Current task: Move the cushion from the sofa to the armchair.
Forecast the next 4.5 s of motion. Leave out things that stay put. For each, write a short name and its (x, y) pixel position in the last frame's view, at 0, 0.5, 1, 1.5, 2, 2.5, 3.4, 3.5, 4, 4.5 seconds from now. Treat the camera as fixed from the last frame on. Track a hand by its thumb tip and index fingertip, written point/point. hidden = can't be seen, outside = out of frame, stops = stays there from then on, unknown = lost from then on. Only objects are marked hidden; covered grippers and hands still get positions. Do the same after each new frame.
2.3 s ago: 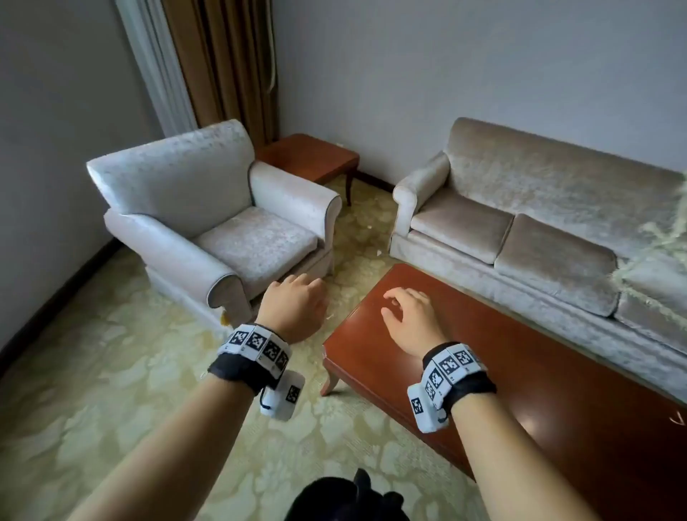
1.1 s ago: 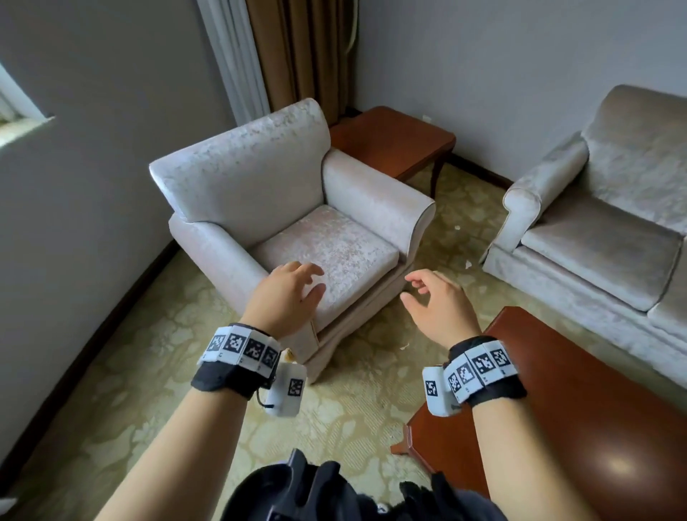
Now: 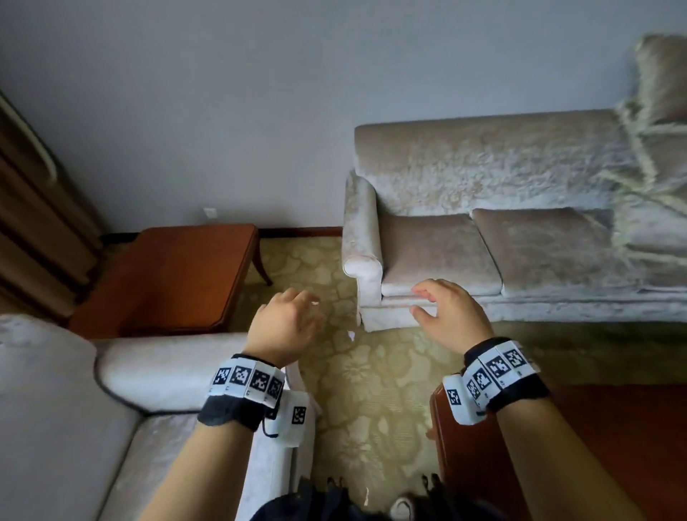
left hand: (322, 315)/(317, 305) (333, 221)/(330, 215) (452, 167)/(454, 166) (531, 144)/(531, 145) (631, 136)/(628, 141) outside outside outside outside outside/(682, 70)
right hand: (415, 310)/(413, 295) (406, 225)/(405, 218) (522, 187)/(528, 181) (591, 169)/(598, 168) (681, 157)/outside outside outside outside outside outside

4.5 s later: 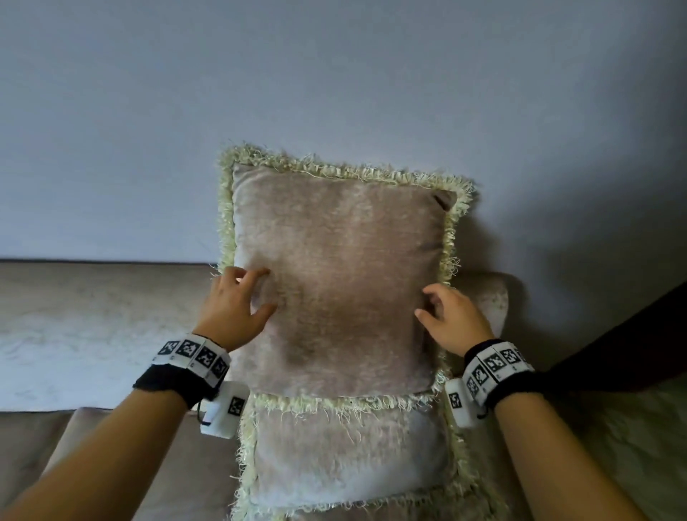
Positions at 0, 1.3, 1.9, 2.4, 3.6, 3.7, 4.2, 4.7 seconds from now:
beige velvet fringed cushion: (341, 285) (290, 285) outside outside hidden hidden hidden hidden
left hand: (278, 304)/(267, 273) (202, 316)/(148, 245) outside unknown
right hand: (415, 312)/(422, 295) (317, 290)/(385, 242) (43, 400)/(126, 304) outside unknown

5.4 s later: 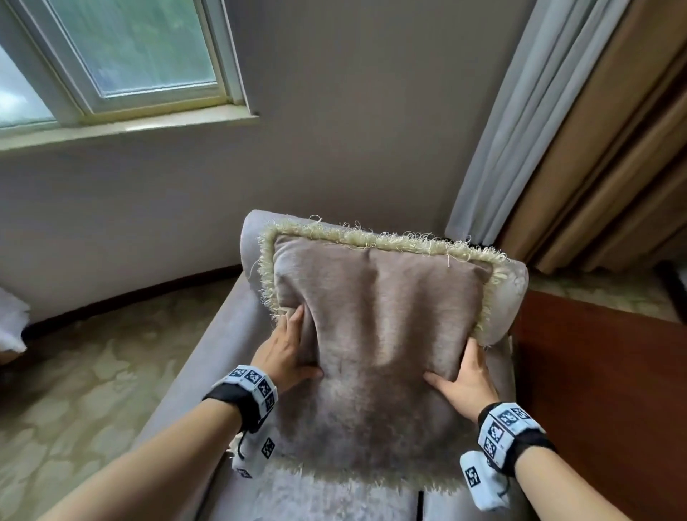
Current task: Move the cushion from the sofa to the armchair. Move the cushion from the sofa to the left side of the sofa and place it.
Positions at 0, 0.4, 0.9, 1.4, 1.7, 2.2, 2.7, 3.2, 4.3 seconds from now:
beige velvet fringed cushion: (374, 354) (380, 322) (361, 338) (361, 333) (362, 329) (359, 327) (350, 322) (348, 325) (330, 384)
left hand: (326, 373)/(299, 300) (336, 348)/(315, 298) (306, 365)/(302, 332) (310, 348)/(297, 317) (327, 342)/(315, 299) (307, 338)/(304, 294) (298, 314)/(298, 277) (294, 328)/(298, 280) (449, 344)/(457, 319)
right hand: (425, 377)/(461, 341) (408, 353)/(441, 335) (385, 379)/(425, 365) (397, 369)/(439, 346) (395, 348)/(430, 334) (400, 345)/(444, 327) (395, 342)/(438, 324) (394, 344)/(433, 325) (571, 462)/(594, 438)

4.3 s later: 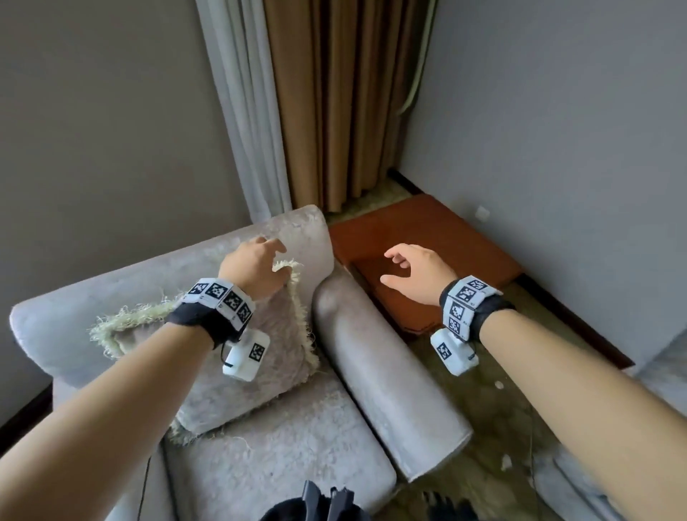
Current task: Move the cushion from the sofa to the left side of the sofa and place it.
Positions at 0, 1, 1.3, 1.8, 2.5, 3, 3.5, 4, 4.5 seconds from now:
left hand: (291, 266)/(286, 249) outside outside outside unknown
right hand: (384, 276)/(386, 258) outside outside unknown

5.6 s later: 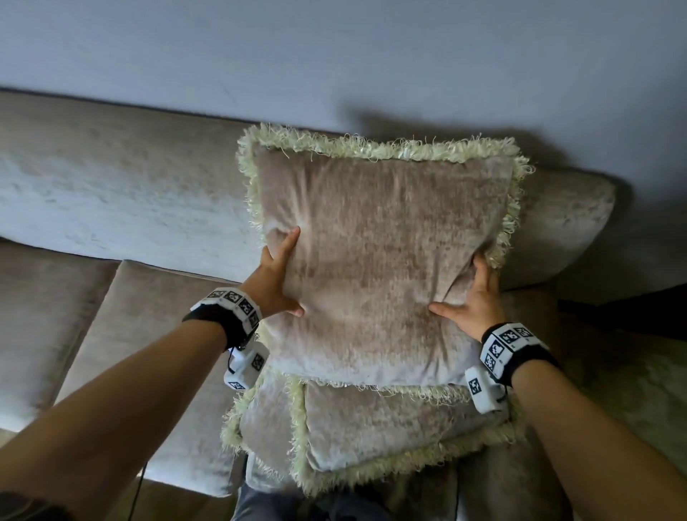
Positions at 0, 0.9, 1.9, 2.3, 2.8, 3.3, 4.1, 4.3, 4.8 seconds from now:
beige velvet fringed cushion: (376, 261) outside outside outside outside outside outside outside outside
left hand: (304, 316)/(294, 226) outside outside outside outside outside outside outside outside
right hand: (430, 307)/(475, 251) outside outside outside outside outside outside outside outside

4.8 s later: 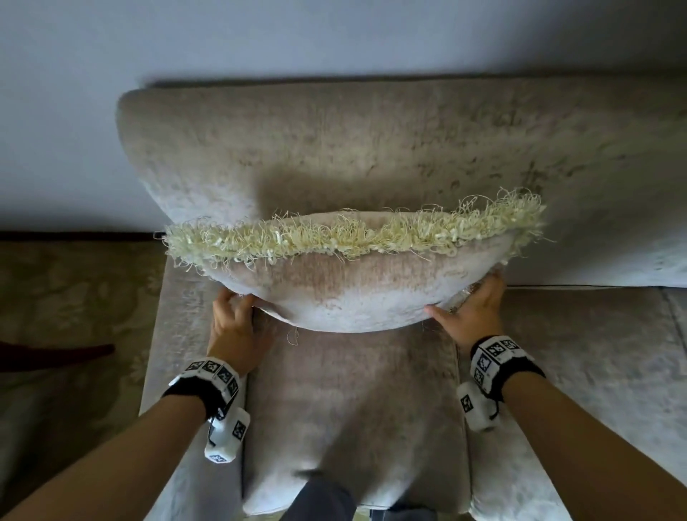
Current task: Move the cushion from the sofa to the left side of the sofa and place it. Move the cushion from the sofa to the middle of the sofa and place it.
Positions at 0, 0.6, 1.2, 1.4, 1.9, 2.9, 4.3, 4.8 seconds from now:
beige velvet fringed cushion: (356, 274) (358, 274) (357, 280) (354, 284) (355, 295) (355, 295) hidden hidden
left hand: (273, 324)/(257, 295) (287, 305)/(247, 240) (274, 307)/(258, 244) (261, 318)/(257, 250) (349, 316)/(353, 265) outside outside outside
right hand: (429, 310)/(485, 269) (426, 290)/(483, 242) (419, 312)/(451, 258) (423, 319)/(451, 265) (496, 349)/(509, 309) outside outside outside

